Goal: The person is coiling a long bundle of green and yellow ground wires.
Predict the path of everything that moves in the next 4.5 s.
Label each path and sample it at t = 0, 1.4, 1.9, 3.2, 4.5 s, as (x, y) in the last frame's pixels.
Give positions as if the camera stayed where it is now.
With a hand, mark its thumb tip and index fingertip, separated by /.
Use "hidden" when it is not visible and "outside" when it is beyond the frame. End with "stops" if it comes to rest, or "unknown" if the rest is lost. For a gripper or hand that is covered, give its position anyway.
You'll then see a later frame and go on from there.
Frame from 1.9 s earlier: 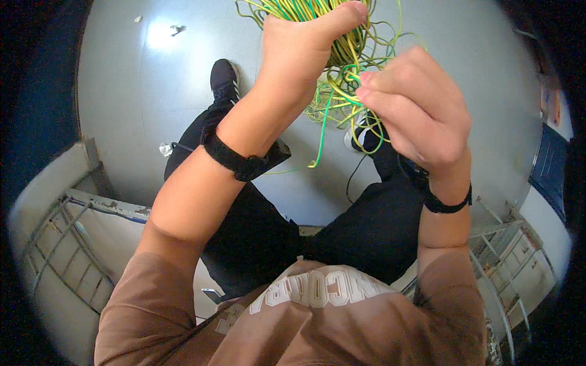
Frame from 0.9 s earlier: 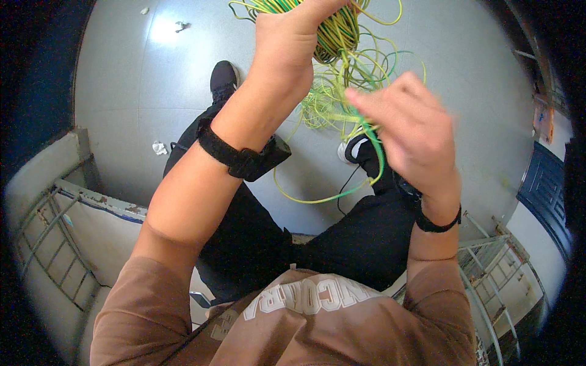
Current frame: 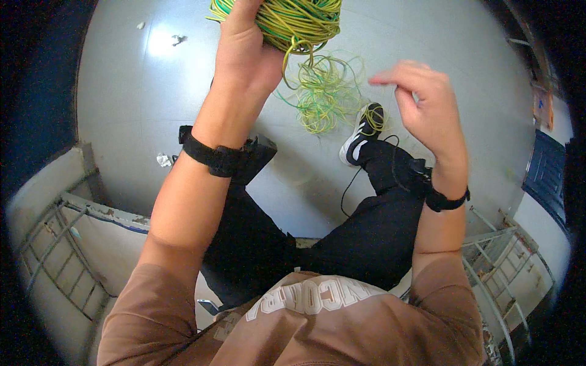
coil of green and yellow wire: (291, 20) (311, 21) (301, 20) (335, 47) (327, 47)
left hand: outside outside outside (380, 85)/(370, 57) (354, 52)/(365, 58)
right hand: (397, 97)/(373, 84) (347, 67)/(344, 62) (347, 99)/(347, 89) (363, 62)/(361, 49) (328, 65)/(363, 43)

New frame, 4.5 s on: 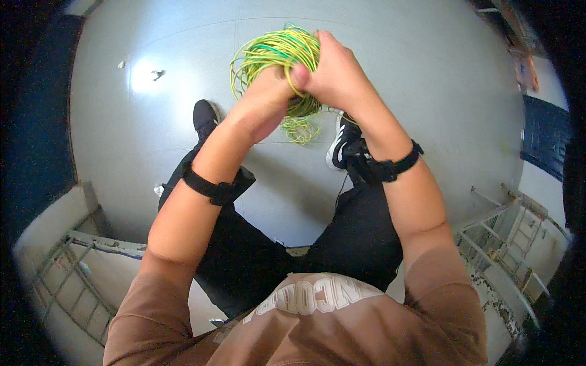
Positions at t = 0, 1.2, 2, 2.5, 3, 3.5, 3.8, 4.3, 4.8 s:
coil of green and yellow wire: (279, 62) (339, 18) (319, 22) (332, 19) (319, 18) (254, 36) (249, 34) (270, 34) (244, 28)
left hand: (292, 63)/(319, 64) (214, 52)/(223, 42) (315, 56)/(319, 36) (309, 56)/(307, 57) (313, 34)/(307, 27) (264, 14)/(283, 4) (209, 12)/outside (243, 19)/(279, 5) (201, 19)/(218, 7)
right hand: (286, 78)/(317, 50) (349, 44)/(371, 1) (333, 24)/outside (352, 20)/(362, 9) (330, 23)/outside (268, 71)/outside (286, 53)/(286, 6) (284, 61)/(285, 26) (293, 72)/(297, 46)

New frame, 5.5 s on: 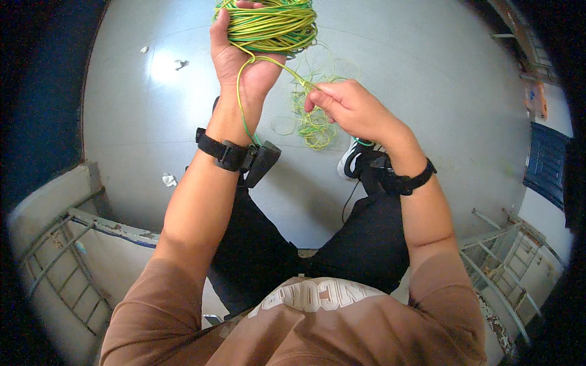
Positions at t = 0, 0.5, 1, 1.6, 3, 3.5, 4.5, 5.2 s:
coil of green and yellow wire: (270, 24) (269, 27) (293, 28) (315, 35) (290, 21) (302, 37) (250, 28) (242, 29)
left hand: (222, 12)/(241, 3) (217, 13)/(237, 4) (249, 10)/(271, 3) (300, 23)/(322, 20) (276, 24)/(291, 4) (261, 21)/(283, 20) (176, 44)/(206, 27) (155, 41)/(177, 31)
right hand: (313, 96)/(314, 108) (357, 102)/(354, 106) (320, 73)/(317, 71) (321, 75)/(316, 74) (406, 40)/(418, 22) (331, 48)/(349, 30) (373, 78)/(374, 70) (288, 101)/(299, 83)

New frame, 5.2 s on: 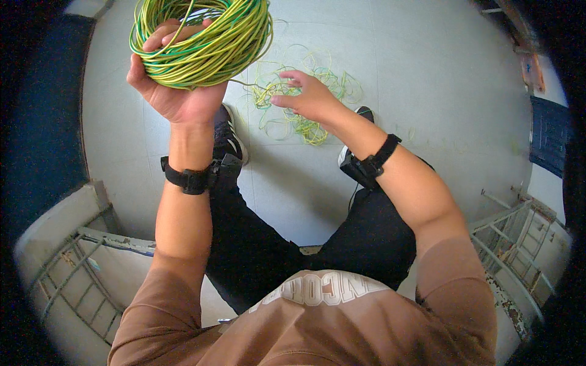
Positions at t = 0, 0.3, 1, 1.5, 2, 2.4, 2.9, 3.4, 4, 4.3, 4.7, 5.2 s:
coil of green and yellow wire: (201, 38) (200, 47) (198, 47) (199, 43) (202, 44) (229, 41) (228, 37) (221, 37) (217, 40) (214, 43) (215, 41) (126, 86)
left hand: (122, 67)/(140, 54) (123, 66)/(137, 55) (124, 63)/(136, 55) (125, 59)/(141, 48) (135, 54)/(151, 41) (184, 34)/(211, 22) (211, 25)/(223, 12) (200, 26)/(214, 13) (191, 27)/(208, 16) (186, 28)/(205, 15) (185, 27)/(205, 15) (64, 116)/(84, 90)
right hand: (272, 99)/(284, 81) (288, 103)/(286, 97) (338, 100)/(336, 101) (341, 84)/(339, 89) (340, 83)/(337, 80) (344, 69)/(337, 70) (354, 36)/(349, 25) (332, 54)/(331, 60) (332, 113)/(320, 115) (321, 105)/(315, 112) (338, 47)/(316, 44) (343, 66)/(333, 46)

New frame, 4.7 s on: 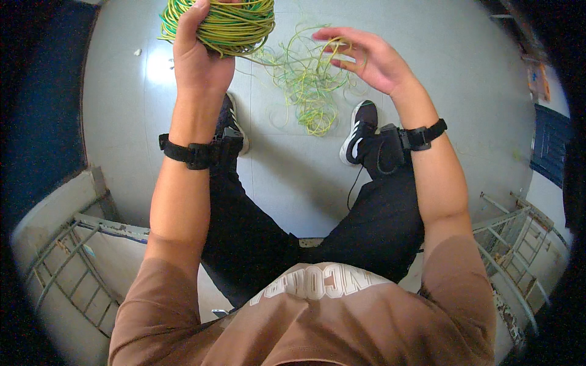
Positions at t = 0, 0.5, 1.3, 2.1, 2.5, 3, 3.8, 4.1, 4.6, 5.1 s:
coil of green and yellow wire: (222, 23) (128, 60) outside (56, 262) (59, 222) (78, 242) (124, 307) (122, 310) (127, 307) (115, 264)
left hand: (192, 7)/outside (60, 92)/(83, 64) unknown
right hand: (347, 37)/(324, 33) (350, 57)/(341, 37) (232, 198)/(219, 170) (475, 78)/(467, 68) unknown

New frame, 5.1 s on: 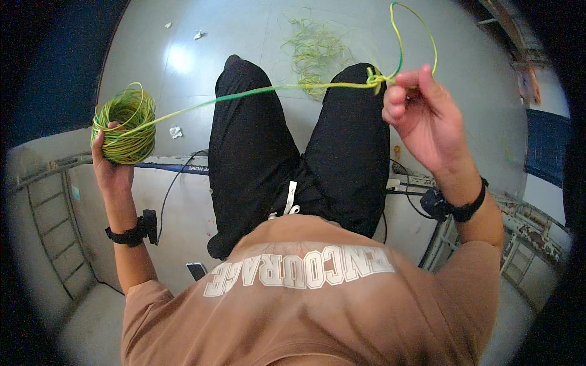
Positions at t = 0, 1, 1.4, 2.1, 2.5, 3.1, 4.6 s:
coil of green and yellow wire: (126, 126) (124, 113) (162, 112) (232, 115) (194, 132) (188, 157) (142, 124)
left hand: (98, 133)/(109, 122) (93, 123)/(106, 109) (115, 119)/(134, 104) (183, 115)/(213, 98) (120, 167)/(167, 120) (119, 196)/(165, 145) (110, 131)/(124, 119)
right hand: (433, 69)/(397, 80) (448, 112)/(436, 133) (398, 125)/(399, 119) (352, 69)/(344, 46) (309, 121)/(292, 130) (325, 133)/(321, 133) (457, 88)/(445, 89)

